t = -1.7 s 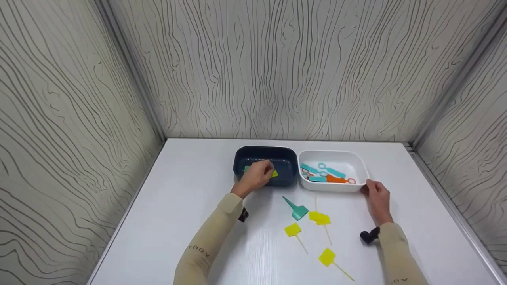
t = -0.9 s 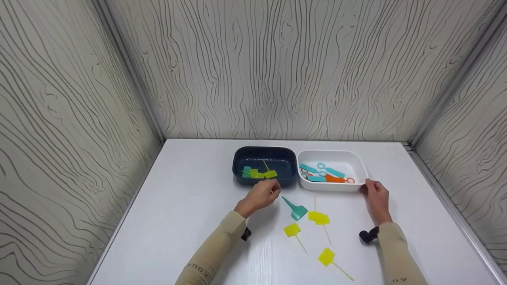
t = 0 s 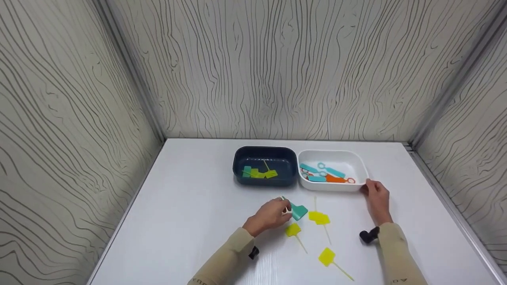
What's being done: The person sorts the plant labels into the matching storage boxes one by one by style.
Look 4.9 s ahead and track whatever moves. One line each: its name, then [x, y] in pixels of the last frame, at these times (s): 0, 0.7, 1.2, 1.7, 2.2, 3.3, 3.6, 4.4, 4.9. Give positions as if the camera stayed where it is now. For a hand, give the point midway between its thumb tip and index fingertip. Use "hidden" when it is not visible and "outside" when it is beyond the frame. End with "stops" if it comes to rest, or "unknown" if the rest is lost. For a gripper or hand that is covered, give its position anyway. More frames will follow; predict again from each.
left hand: [297, 220] [302, 233] [303, 235] [303, 237] [301, 235] [304, 241] [302, 239] [296, 239] [296, 233]

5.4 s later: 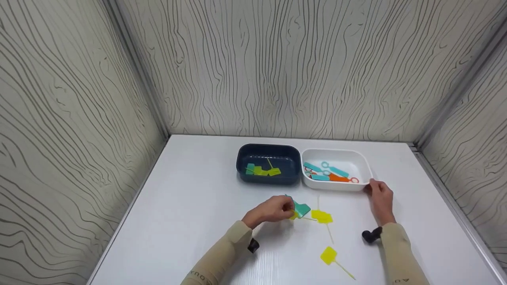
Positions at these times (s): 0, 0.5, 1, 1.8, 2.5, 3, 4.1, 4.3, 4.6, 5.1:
yellow plant label: [295, 216] [287, 199] [277, 178] [270, 162] hidden hidden [261, 171] stops
left hand: [299, 219] [294, 203] [282, 182] [275, 168] [277, 170] [287, 180] [300, 204] [301, 207] [302, 211] [298, 213]

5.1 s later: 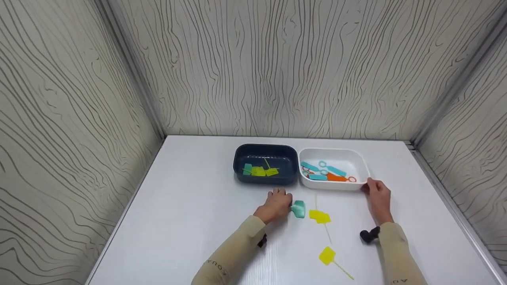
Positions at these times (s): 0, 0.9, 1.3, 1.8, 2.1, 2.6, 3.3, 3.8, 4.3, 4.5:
teal plant label: [297, 208] [295, 203] [294, 198] [290, 181] [286, 171] [283, 163] [273, 173] stops
left hand: [296, 213] [295, 212] [293, 208] [291, 192] [287, 182] [283, 174] [281, 169] [288, 173] [298, 183] [302, 190]

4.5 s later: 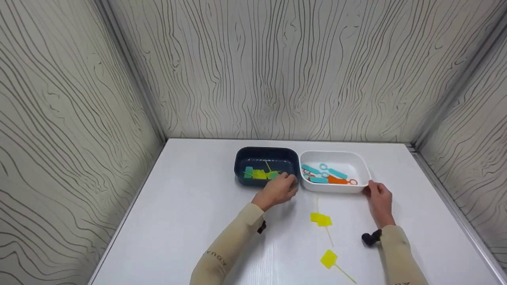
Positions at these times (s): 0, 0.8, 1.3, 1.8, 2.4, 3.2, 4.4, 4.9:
yellow plant label: [317, 217] [317, 217] [317, 217] [317, 217] hidden hidden [309, 204] [298, 190]
left hand: [303, 193] [315, 209] [322, 216] [328, 224] [327, 226] [327, 225] [315, 213] [305, 197]

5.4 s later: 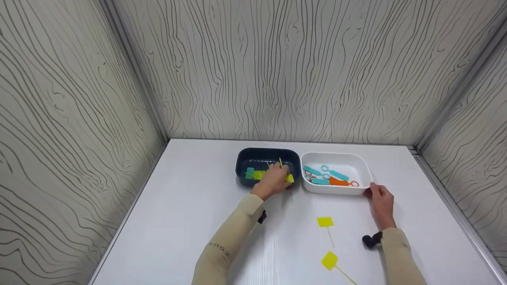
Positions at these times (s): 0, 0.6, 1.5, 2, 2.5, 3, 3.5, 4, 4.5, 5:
left hand: [295, 184] [290, 176] [295, 178] [305, 185] [313, 200] [324, 214] [329, 223] [331, 229] stops

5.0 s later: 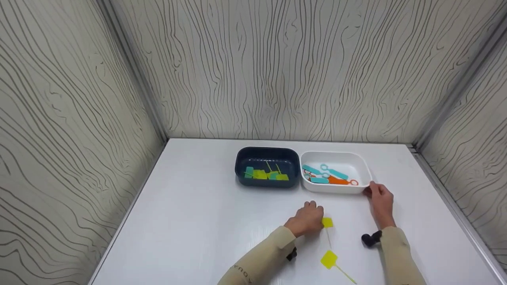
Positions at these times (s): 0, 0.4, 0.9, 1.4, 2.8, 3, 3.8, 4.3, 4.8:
yellow plant label: [327, 223] [328, 223] [328, 223] [328, 227] [299, 169] [293, 163] [271, 176] stops
left hand: [327, 228] [327, 227] [328, 227] [329, 233] [302, 179] [296, 172] [284, 161] [301, 171] [325, 202]

